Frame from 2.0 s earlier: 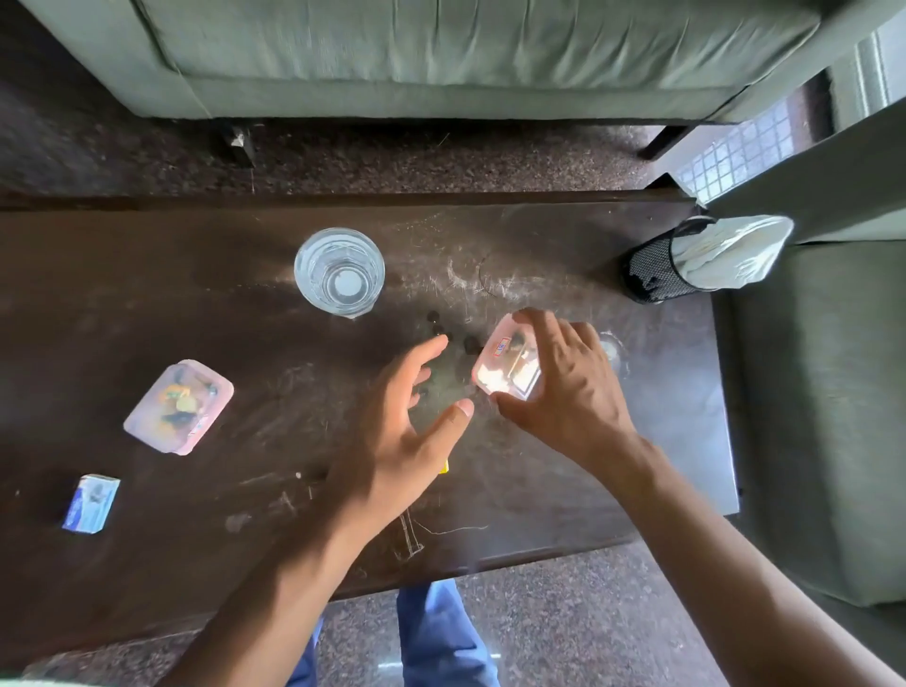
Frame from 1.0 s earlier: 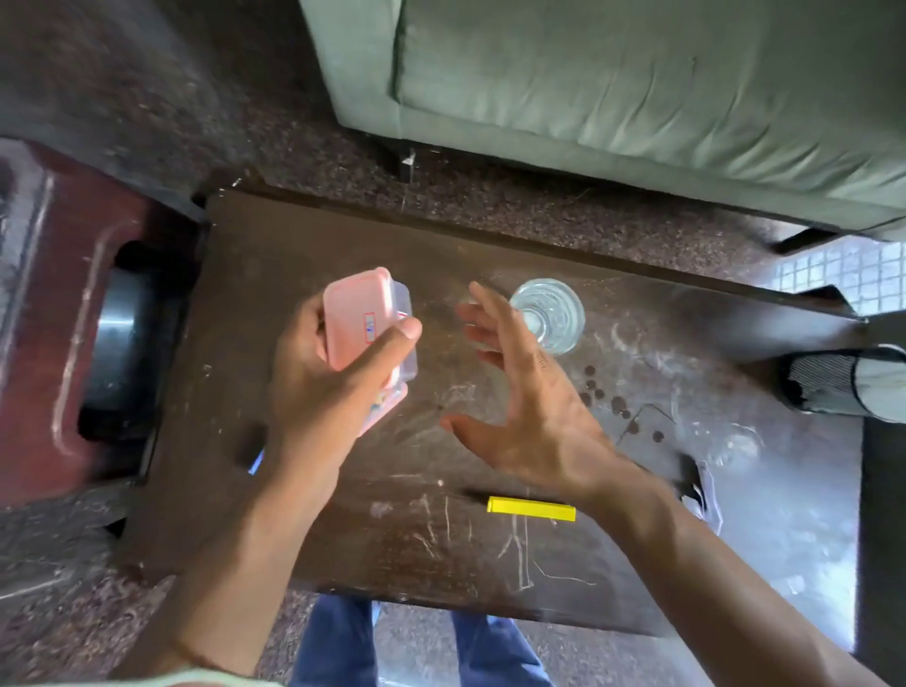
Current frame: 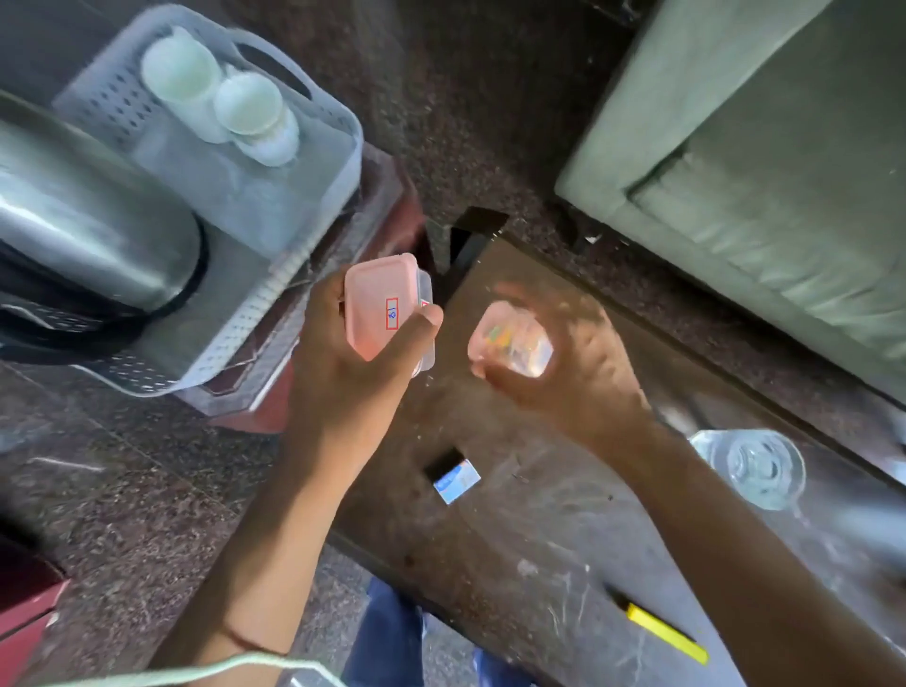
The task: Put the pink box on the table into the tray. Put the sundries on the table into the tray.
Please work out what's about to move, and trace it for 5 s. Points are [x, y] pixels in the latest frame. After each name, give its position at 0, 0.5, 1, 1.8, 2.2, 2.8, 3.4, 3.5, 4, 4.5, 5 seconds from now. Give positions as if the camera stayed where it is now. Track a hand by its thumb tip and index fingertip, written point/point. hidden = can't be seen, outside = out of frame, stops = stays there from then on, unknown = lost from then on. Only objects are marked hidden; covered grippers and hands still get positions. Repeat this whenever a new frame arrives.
pink lidded plastic box: [388, 310] [213, 268] [232, 268] [247, 266] [255, 225] [251, 192] [237, 187] stops
pink lidded box with colorful contents: [510, 340] [218, 141] [172, 154] [150, 137] stops
left hand: [427, 309]/[390, 281] [225, 247]/[183, 227] [240, 247]/[186, 235] [255, 248]/[201, 238] [234, 187]/[206, 208] [221, 193]/[246, 196] [222, 192]/[250, 189] [223, 198]/[249, 192] [286, 268]/[271, 225] [663, 471]/[706, 462] [792, 625]/[820, 615]
right hand: [472, 361]/[493, 289] [251, 192]/[270, 138] [222, 197]/[228, 173] [237, 172]/[227, 171] [306, 257]/[254, 196] [233, 228]/[242, 176] [247, 210]/[251, 161] [253, 208]/[254, 161] [404, 266]/[401, 201] [743, 563]/[741, 518] outside/[861, 659]

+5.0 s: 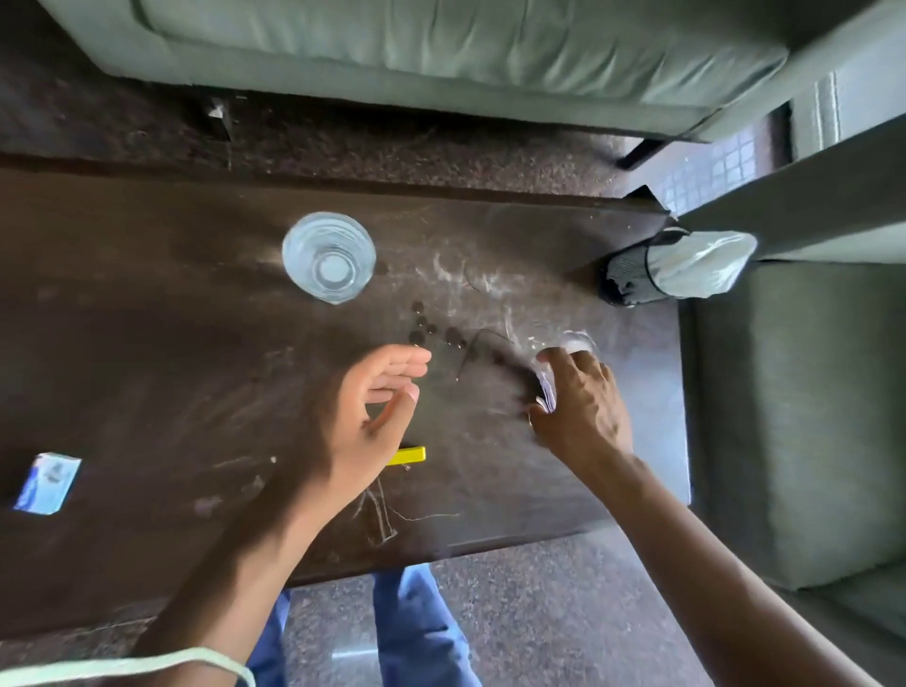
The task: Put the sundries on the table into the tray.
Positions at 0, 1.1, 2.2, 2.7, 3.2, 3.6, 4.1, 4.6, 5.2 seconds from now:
white plastic bag clip: [545, 385] [373, 372] outside outside outside outside outside outside outside
yellow plastic bag clip: [405, 456] [405, 456] [286, 457] outside outside outside outside stops
left hand: [411, 387]/[429, 361] [373, 356]/[395, 349] outside/[0, 382] outside outside outside outside outside [70, 544]/outside
right hand: [535, 408]/[539, 363] [379, 385]/[384, 384] [282, 470]/[261, 445] outside outside outside outside outside [63, 496]/[28, 485]

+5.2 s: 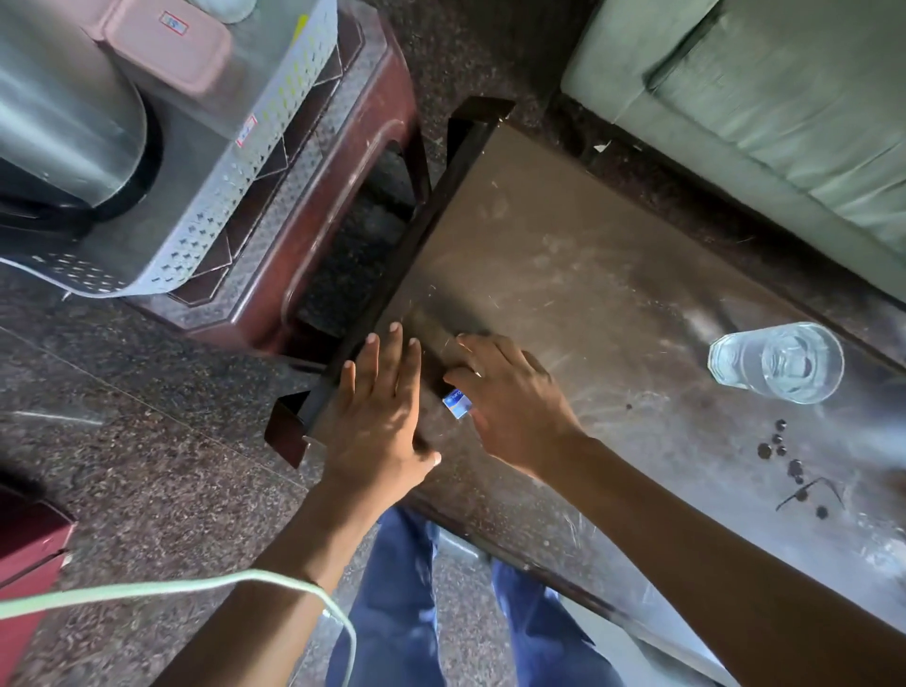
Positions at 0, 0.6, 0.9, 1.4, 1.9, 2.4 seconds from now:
small blue matchbox: [457, 402] [439, 322] [380, 206] [254, 31] [282, 34] [286, 52]
left hand: [449, 448]/[408, 331] [451, 402]/[383, 289] [401, 248]/[337, 138] [281, 69]/outside [246, 51]/outside [247, 54]/[265, 13]
right hand: [479, 415]/[456, 390] [445, 341]/[432, 307] [378, 207]/[376, 192] [308, 8]/outside [291, 47]/outside [295, 45]/outside

